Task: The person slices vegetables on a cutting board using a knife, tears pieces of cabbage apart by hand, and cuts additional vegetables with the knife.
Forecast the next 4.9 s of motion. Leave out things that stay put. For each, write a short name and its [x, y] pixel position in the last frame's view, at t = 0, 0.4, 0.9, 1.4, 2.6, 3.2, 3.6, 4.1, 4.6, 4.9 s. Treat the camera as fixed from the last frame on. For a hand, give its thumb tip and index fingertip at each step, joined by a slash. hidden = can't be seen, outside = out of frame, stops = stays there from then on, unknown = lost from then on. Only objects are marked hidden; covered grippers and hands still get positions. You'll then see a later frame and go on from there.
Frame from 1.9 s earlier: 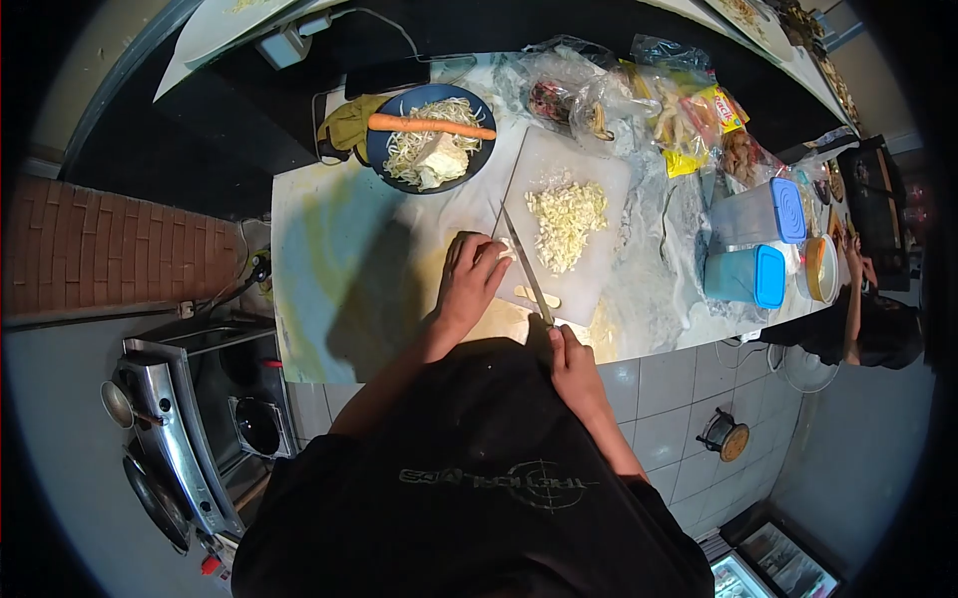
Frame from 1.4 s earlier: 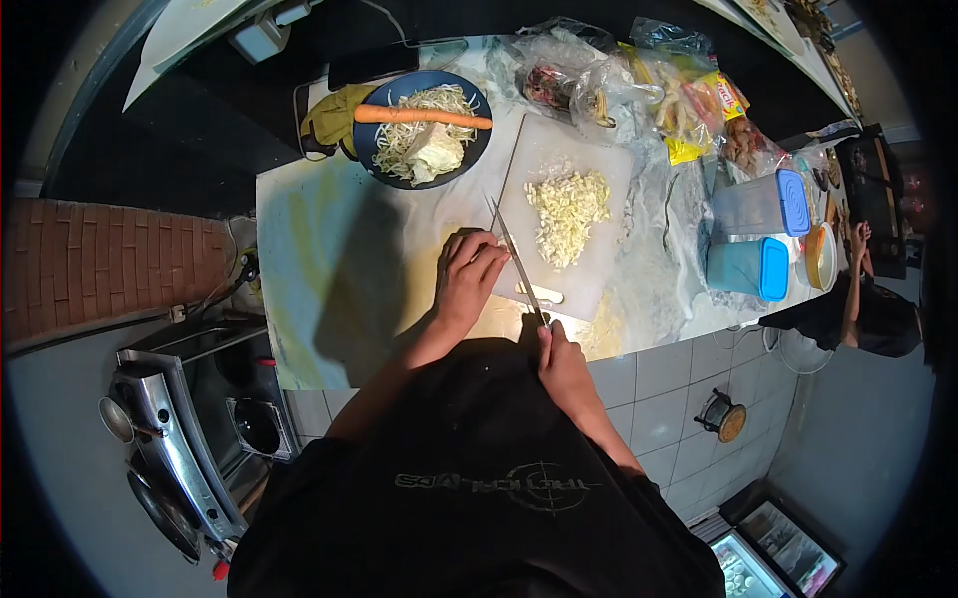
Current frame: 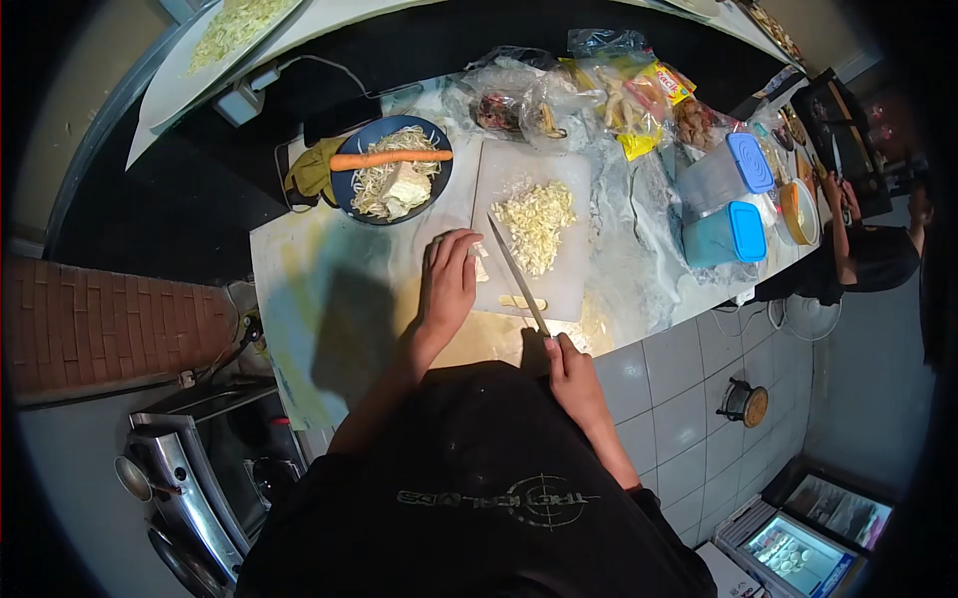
small cabbage piece: [477, 262] [479, 260] [487, 265] [495, 271] [486, 274] stops
left hand: [474, 254]/[476, 235] [485, 260]/[486, 235] [499, 268]/[499, 261] [502, 273]/[501, 267] [495, 266]/[493, 259] [495, 265]/[491, 260] [493, 265]/[490, 263] [494, 266]/[491, 261] stops

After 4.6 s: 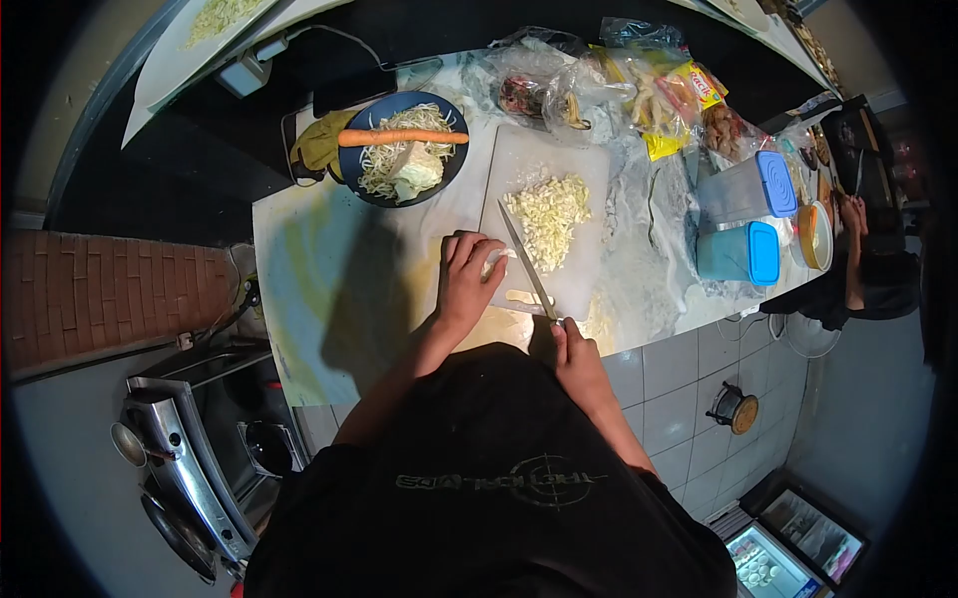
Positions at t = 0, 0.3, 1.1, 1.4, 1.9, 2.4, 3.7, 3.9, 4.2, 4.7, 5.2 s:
kitchen knife: [533, 277] [527, 281] [539, 278] [532, 285] [528, 285] [526, 286] [529, 288] [528, 286] [538, 279] [520, 293] [526, 290]
small cabbage piece: [494, 260] [492, 265] [492, 264] [489, 264] [485, 263] [483, 261] [484, 262] [492, 267] [479, 265] stops
left hand: [502, 256]/[502, 246] [501, 258]/[503, 249] [502, 257]/[501, 253] [498, 253]/[496, 246] [496, 253]/[493, 245] [498, 254]/[494, 249] [495, 250]/[493, 247] [489, 247]/[491, 245] [492, 260]/[475, 242] [484, 269]/[476, 256] [482, 262]/[480, 249]

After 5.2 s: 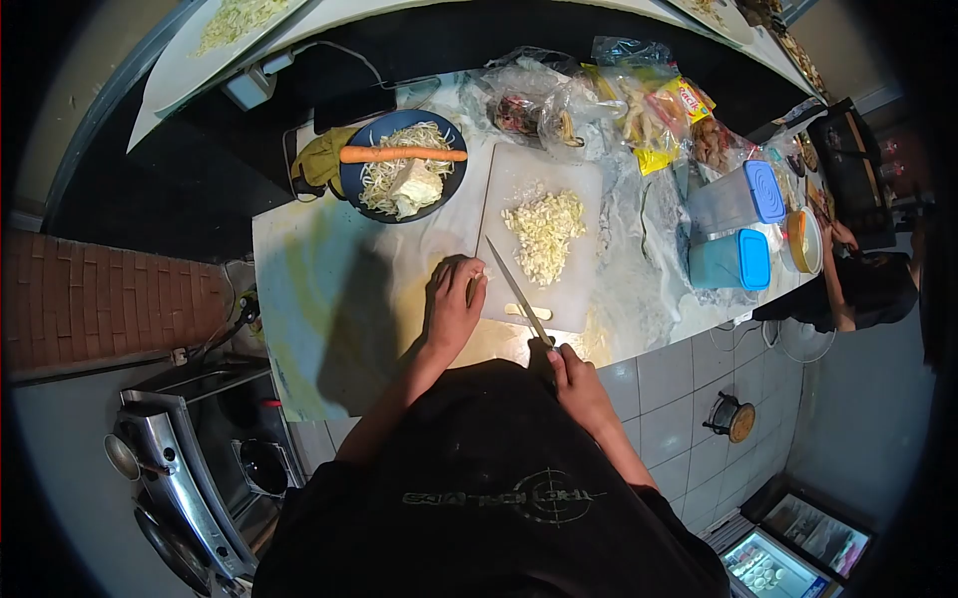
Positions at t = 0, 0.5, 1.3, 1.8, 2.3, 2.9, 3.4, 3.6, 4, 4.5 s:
small cabbage piece: [479, 278] [484, 276] [484, 281] [484, 273] [485, 273] [492, 275] [494, 272] [495, 273] [495, 267] [500, 267]
left hand: [482, 276]/[479, 263] [491, 281]/[477, 267] [477, 270]/[472, 262] [473, 267]/[474, 262] [484, 283]/[486, 274] [493, 276]/[491, 269] stops

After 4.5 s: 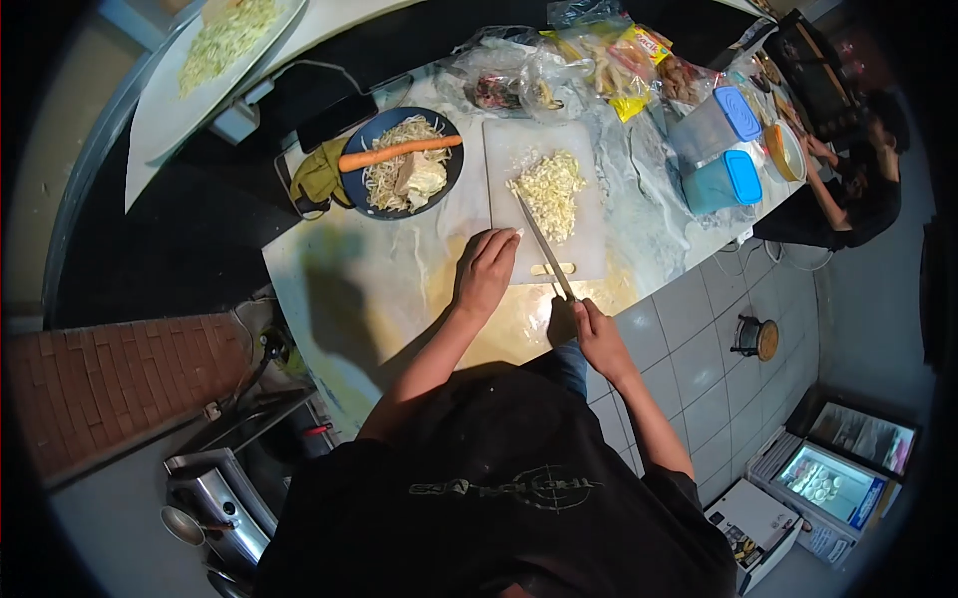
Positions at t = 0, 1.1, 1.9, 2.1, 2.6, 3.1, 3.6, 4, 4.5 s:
right hand: [576, 301]/[580, 314] [579, 285]/[589, 286] [579, 290]/[587, 293] [579, 290]/[584, 296] [577, 295]/[581, 300] [571, 291]/[581, 292] [581, 293]/[585, 299] stops

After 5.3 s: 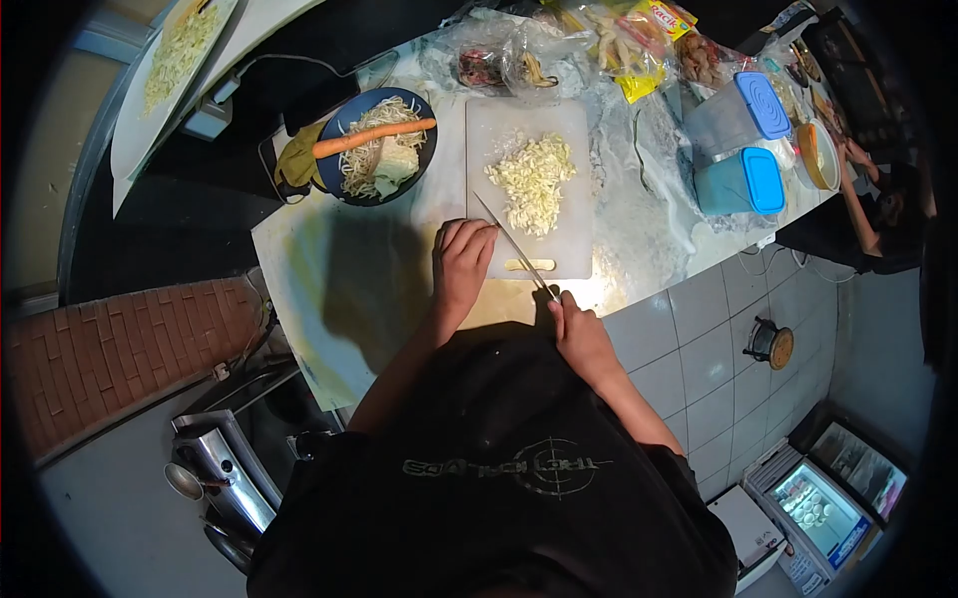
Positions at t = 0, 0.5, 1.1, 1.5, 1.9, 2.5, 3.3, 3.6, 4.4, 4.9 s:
kitchen knife: [522, 257] [530, 251] [520, 257] [533, 249] [527, 253] [524, 256] [519, 257] [524, 259] [532, 239] [524, 248]
left hand: [490, 234]/[492, 226] [492, 233]/[493, 227] [491, 234]/[493, 228] [491, 234]/[494, 228] [496, 235]/[497, 229] [495, 234]/[497, 227] [495, 233]/[494, 227] [491, 231]/[489, 223] [390, 201]/[367, 191] [354, 170]/[352, 172]

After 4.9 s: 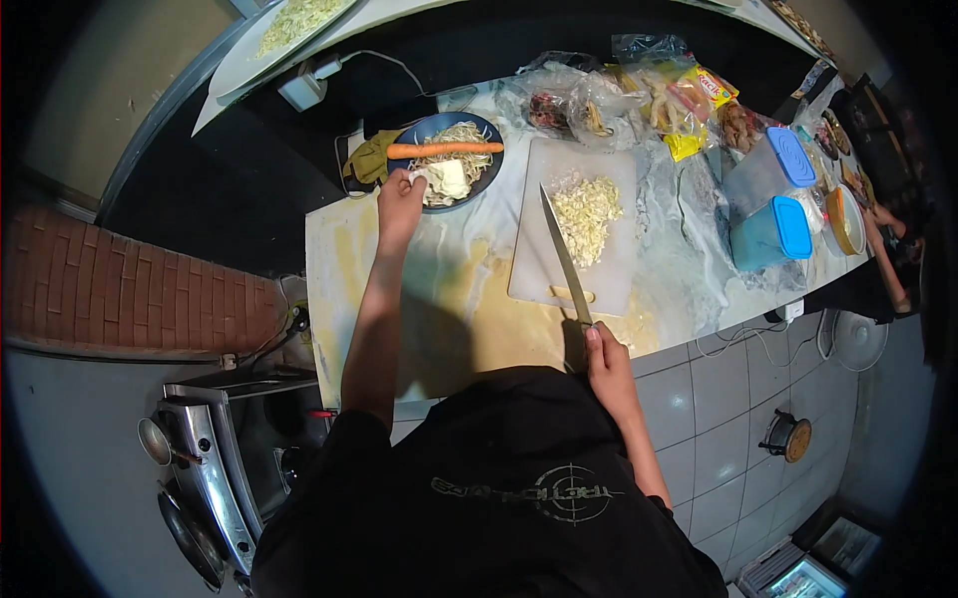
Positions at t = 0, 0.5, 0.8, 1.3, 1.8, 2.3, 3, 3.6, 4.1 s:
kitchen knife: [569, 269] [565, 258] [552, 251] [548, 251] hidden hidden [509, 243] stops
large cabbage wedge: [445, 179] [449, 174] [441, 168] [425, 175] [447, 168] [442, 179] [443, 202] [449, 211] [440, 228]
cabbage leaf section: hidden hidden hidden hidden hidden hidden [396, 198] [395, 208] [381, 218]
left hand: [422, 175]/[419, 177] [422, 146]/[415, 141] [412, 139]/[420, 132] [387, 146]/[398, 141] [394, 141]/[405, 133] [430, 173]/[429, 139] [402, 177]/[412, 167] [395, 188]/[405, 181] [399, 207]/[395, 196]
right hand: [588, 326]/[591, 343] [587, 313]/[586, 332] [574, 304]/[584, 305] [584, 293]/[590, 275] [442, 175]/[465, 145] [443, 188]/[449, 146] [446, 192]/[446, 177] [451, 193]/[437, 188] [446, 214]/[431, 202]

